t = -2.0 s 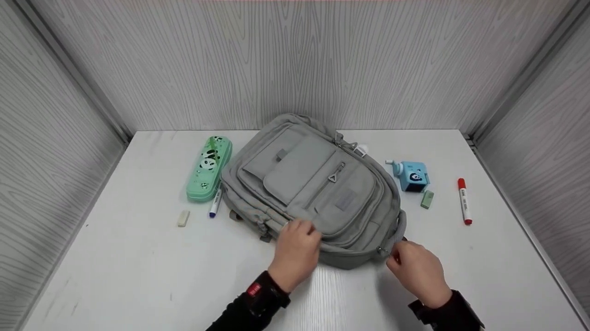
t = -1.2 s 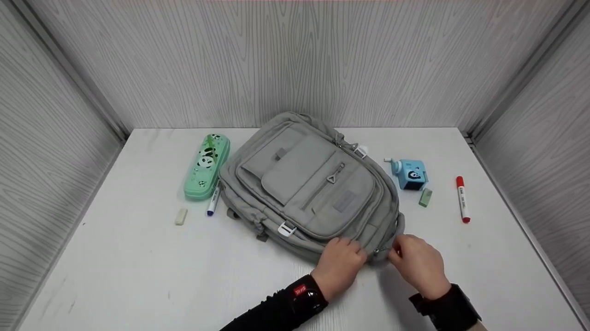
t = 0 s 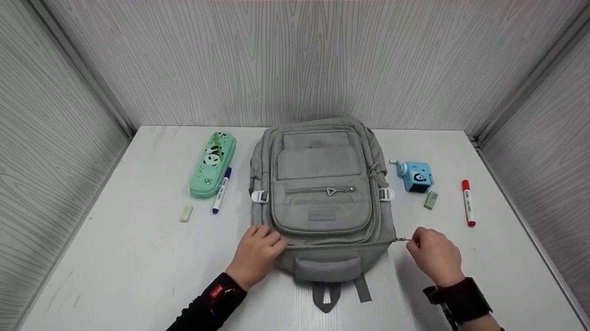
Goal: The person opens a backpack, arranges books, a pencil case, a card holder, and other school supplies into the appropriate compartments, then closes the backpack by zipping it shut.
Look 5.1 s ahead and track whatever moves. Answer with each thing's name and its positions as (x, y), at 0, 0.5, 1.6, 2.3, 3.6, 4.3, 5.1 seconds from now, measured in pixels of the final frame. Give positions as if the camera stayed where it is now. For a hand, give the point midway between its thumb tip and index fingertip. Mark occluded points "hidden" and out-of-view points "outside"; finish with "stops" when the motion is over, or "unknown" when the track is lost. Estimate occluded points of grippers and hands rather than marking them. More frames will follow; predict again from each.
left hand: (273, 238) (244, 215) (345, 246) (341, 249) (321, 249) (319, 246) (318, 245)
right hand: (408, 242) (401, 240) (394, 241) (396, 200) (386, 187) (377, 199) (343, 252)

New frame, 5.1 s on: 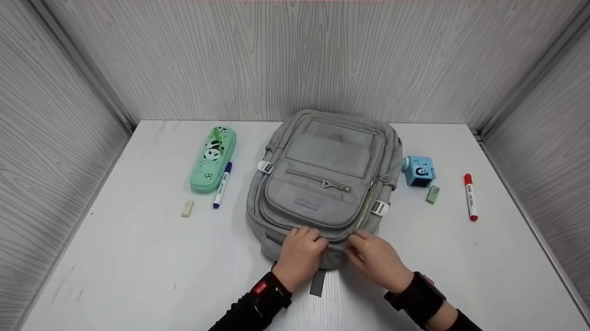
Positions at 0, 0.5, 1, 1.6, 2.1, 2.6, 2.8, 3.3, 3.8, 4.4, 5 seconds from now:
left hand: (319, 240) (337, 243) (346, 252) (329, 243) (278, 225) (257, 219) (259, 216) (269, 209) (269, 211) (263, 207) (267, 187)
right hand: (344, 247) (365, 223) (355, 224) (352, 221) (359, 222) (376, 218) (377, 217) (356, 222) (313, 224) (322, 221) (334, 229)

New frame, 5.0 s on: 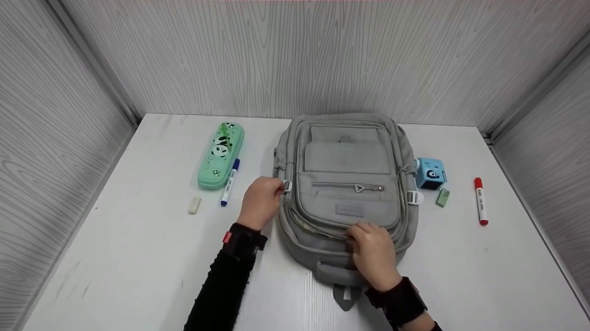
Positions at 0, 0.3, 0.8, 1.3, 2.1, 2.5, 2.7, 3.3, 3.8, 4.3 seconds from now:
green panda pencil case: (221, 155) (221, 155) (221, 155) (221, 155) (221, 155) (221, 155) (221, 155) (221, 155) (216, 155) (239, 176)
left hand: (277, 187) (276, 169) (274, 160) (277, 181) (311, 208) (303, 199) (267, 176) (215, 163) (210, 160) (203, 179)
right hand: (345, 231) (345, 233) (347, 235) (355, 234) (367, 196) (367, 181) stops

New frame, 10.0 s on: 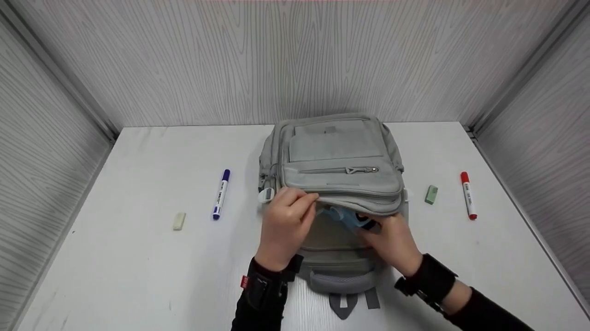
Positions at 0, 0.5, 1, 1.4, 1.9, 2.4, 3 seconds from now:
left hand: (312, 194) (310, 192) (311, 193) (312, 193) (299, 191) (267, 183) (278, 204)
right hand: (354, 214) (352, 191) (348, 197) (366, 220) (374, 200) (373, 219) (379, 240)

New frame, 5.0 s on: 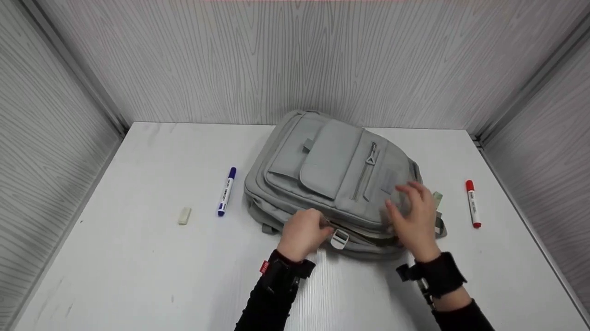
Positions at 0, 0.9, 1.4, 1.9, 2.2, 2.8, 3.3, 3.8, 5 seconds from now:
left hand: (324, 229) (307, 209) (318, 212) (317, 214) (317, 213) (304, 207) (300, 204) (301, 205) (288, 200)
right hand: (386, 193) (321, 223) (328, 225) (333, 226) (334, 227) (359, 238) (364, 243) (336, 243) (399, 244)

